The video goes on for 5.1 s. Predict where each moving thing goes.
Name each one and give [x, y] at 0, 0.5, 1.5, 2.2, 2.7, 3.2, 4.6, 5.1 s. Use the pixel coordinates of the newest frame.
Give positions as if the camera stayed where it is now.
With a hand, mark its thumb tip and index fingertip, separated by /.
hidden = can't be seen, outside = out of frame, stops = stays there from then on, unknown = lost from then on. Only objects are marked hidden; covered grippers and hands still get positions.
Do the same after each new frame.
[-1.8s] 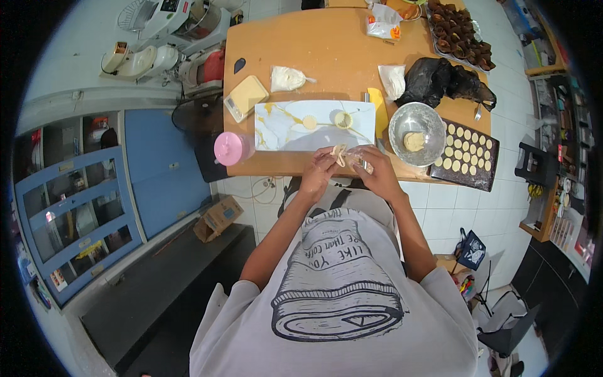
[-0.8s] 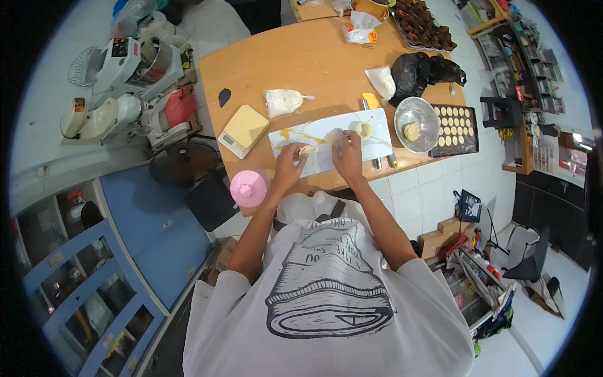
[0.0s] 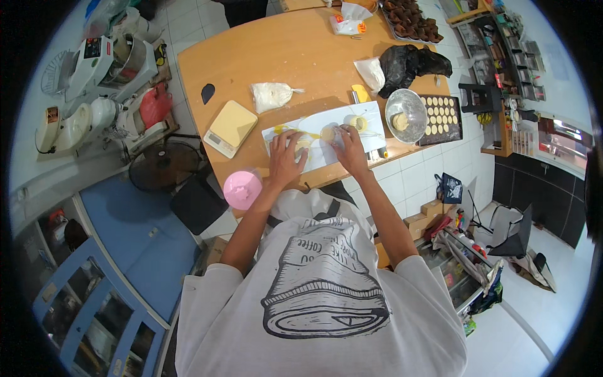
round dough disc: [328, 134] [327, 136] [326, 135] [358, 145] [412, 173] [445, 192] [460, 126] [448, 129]
left hand: [305, 151]/[301, 133] [306, 150]/[302, 135] [318, 129]/[327, 127] [352, 147]/[357, 132] [404, 167]/[404, 158] [436, 191]/[437, 177] [436, 133]/[431, 132] [442, 151]/[438, 151]
right hand: [333, 145]/[337, 128] [334, 146]/[335, 131] [335, 147]/[333, 135] [355, 152]/[355, 140] [405, 176]/[407, 164] [437, 191]/[435, 183] [455, 126]/[451, 123] [441, 129]/[440, 127]

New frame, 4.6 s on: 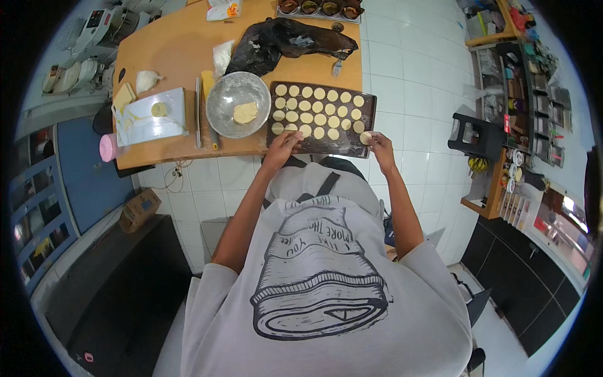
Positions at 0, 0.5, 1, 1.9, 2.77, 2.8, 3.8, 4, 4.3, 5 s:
round dough disc: [366, 138] [347, 139] stops
left hand: [297, 135]/[301, 134] [309, 162]/[311, 162] [311, 166]/[313, 166] [310, 168]/[311, 168] [305, 164]/[311, 168] [304, 163]/[310, 167] [180, 225]/[187, 217] [176, 222]/[182, 215] [159, 204]/[166, 197] [135, 129]/[132, 119]
right hand: [366, 139]/[364, 133] [345, 139]/[346, 135] [344, 136]/[346, 132] [346, 142]/[349, 132] [346, 164]/[349, 152] [346, 166]/[349, 154] [198, 213]/[191, 206] [185, 209]/[180, 202] [166, 183]/[162, 177] [156, 112]/[154, 106]

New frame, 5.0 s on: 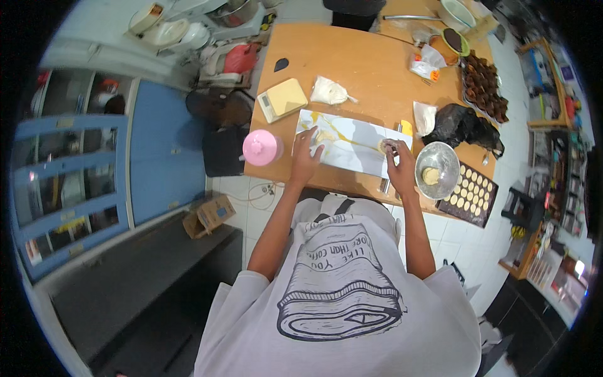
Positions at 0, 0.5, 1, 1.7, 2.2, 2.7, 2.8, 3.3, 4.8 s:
small dough scrap: [320, 138] [338, 153] [327, 147] [325, 146] [336, 158] [332, 156] [331, 157] [333, 157] [325, 145]
left hand: [320, 146]/[317, 132] [334, 155]/[335, 147] [324, 147]/[329, 140] [321, 145]/[323, 142] [332, 156]/[334, 153] [331, 155]/[333, 153] [330, 156]/[333, 152] [328, 160]/[332, 155] [323, 144]/[323, 143]
right hand: [387, 150]/[385, 142] [350, 165]/[355, 154] [325, 155]/[329, 146] [321, 156]/[325, 144] [330, 164]/[338, 155] [328, 164]/[336, 153] [329, 163]/[336, 154] [334, 163]/[338, 156] [327, 156]/[331, 150]

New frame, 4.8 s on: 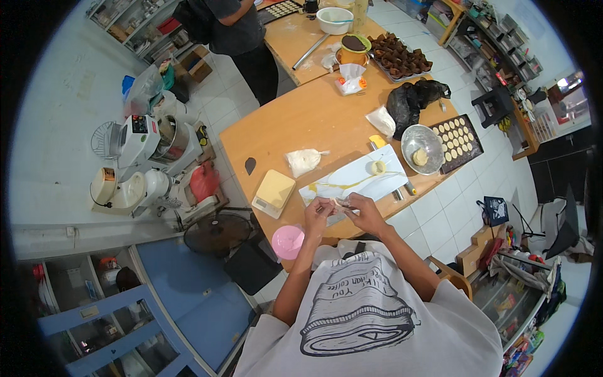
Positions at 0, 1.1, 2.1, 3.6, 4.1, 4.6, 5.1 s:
small dough scrap: [335, 203] [347, 205] [344, 191] hidden hidden hidden hidden
large dough lump: [420, 157] [420, 157] [420, 157] [418, 157] [411, 172] [414, 173] [416, 170]
left hand: [332, 203]/[331, 203] [342, 204]/[344, 204] [341, 192]/[340, 192] [419, 174]/[411, 160] [409, 177]/[400, 173] [407, 178]/[404, 173] [395, 176]/[385, 160]
right hand: [344, 210]/[344, 203] [351, 206]/[349, 199] [352, 197]/[347, 188] [423, 166]/[414, 151] [413, 177]/[405, 164] [416, 178]/[407, 168] [417, 180]/[408, 172]

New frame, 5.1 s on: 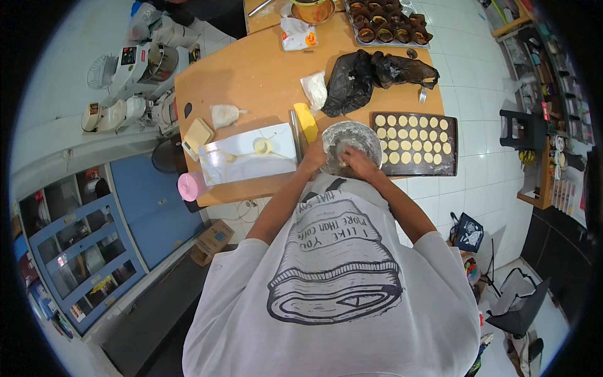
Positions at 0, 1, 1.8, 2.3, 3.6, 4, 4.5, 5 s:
large dough lump: [344, 157] [344, 143] [344, 145] [343, 156] hidden [366, 140] [351, 142] [354, 148]
left hand: [322, 153]/[318, 131] [333, 125]/[339, 123] [339, 129]/[357, 129] [313, 127]/[337, 118] [336, 121]/[355, 117] [325, 119]/[348, 109] [342, 132]/[348, 121] [346, 138]/[347, 115]
right hand: [348, 167]/[339, 155] [355, 139]/[362, 136] [337, 137]/[340, 124] [356, 115]/[349, 136] [336, 137]/[338, 116] [376, 103]/[368, 116] [345, 135]/[350, 111] [349, 144]/[353, 135]

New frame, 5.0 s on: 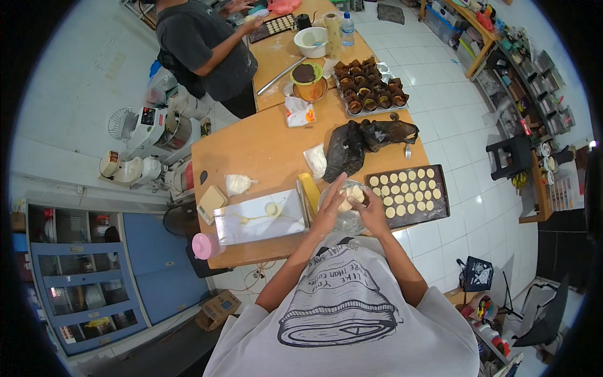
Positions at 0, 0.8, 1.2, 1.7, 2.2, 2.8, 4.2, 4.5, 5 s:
large dough lump: [351, 198] [325, 203] [336, 200] [349, 197] [353, 214] [344, 213] [341, 252] [336, 248] [336, 245]
left hand: [344, 194]/[343, 175] [317, 182]/[327, 194] [327, 178]/[354, 175] [343, 184]/[355, 182] [352, 198]/[355, 198] [343, 206]/[341, 207] [323, 219]/[353, 228] [324, 226]/[347, 214] [327, 221]/[356, 218]
right hand: [348, 200]/[350, 193] [347, 201]/[356, 169] [343, 193]/[343, 181] [354, 179]/[348, 176] [359, 195]/[352, 186] [347, 196]/[353, 201] [374, 236]/[353, 245] [366, 236]/[351, 240] [334, 244]/[342, 229]

